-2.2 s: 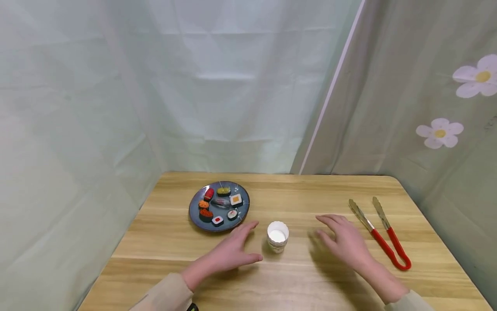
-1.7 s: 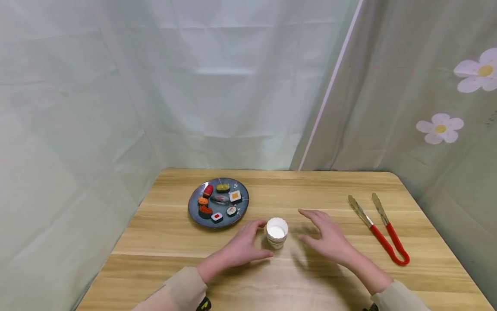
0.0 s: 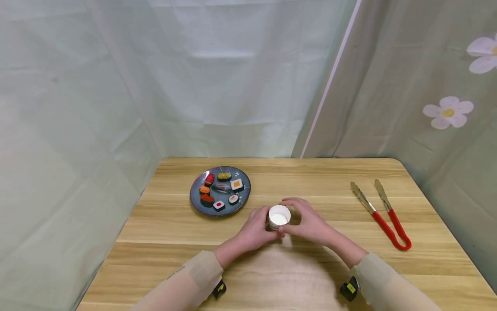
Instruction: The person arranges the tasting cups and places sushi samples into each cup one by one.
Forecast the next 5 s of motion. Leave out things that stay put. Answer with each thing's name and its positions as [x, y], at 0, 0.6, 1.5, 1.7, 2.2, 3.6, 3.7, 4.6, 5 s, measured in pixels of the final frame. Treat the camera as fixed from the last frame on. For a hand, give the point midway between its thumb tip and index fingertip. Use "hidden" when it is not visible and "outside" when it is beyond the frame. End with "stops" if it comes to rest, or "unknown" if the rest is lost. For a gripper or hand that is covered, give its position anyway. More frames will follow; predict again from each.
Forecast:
white patterned paper cup: [280, 217] [279, 216] [280, 215] [280, 215] [280, 212] [325, 178] stops
right hand: [272, 217] [272, 217] [271, 217] [272, 216] [272, 213] [318, 177] [318, 176] stops

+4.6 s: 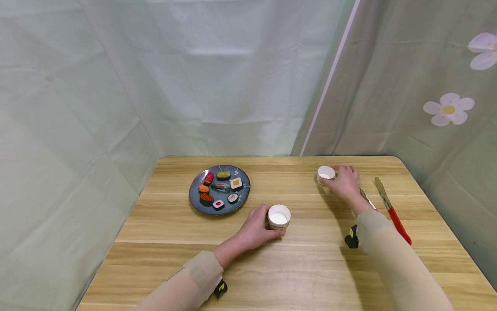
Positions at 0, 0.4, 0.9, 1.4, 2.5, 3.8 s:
right hand: [319, 174] [321, 171] [317, 169] [304, 174] [269, 215] [271, 219]

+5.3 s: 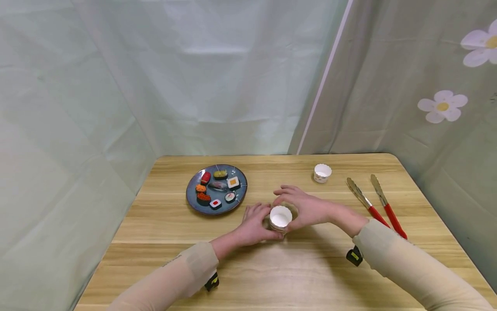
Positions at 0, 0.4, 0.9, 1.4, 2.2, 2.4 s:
white patterned paper cup: [281, 218] [281, 217] [280, 216] [281, 210] [295, 184] [303, 176]
right hand: [271, 220] [271, 221] [271, 219] [271, 212] [286, 184] [293, 176]

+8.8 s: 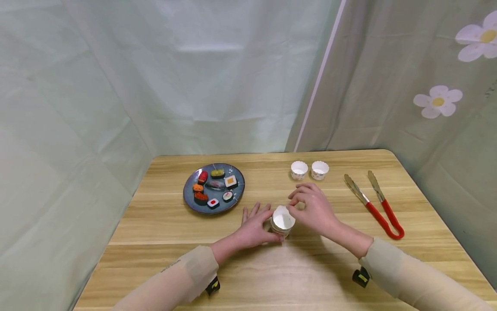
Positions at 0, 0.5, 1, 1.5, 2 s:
green paper cup: [283, 219] [286, 210] [292, 194] [289, 176] [285, 166]
right hand: [281, 209] [284, 199] [290, 183] [287, 166] [284, 157]

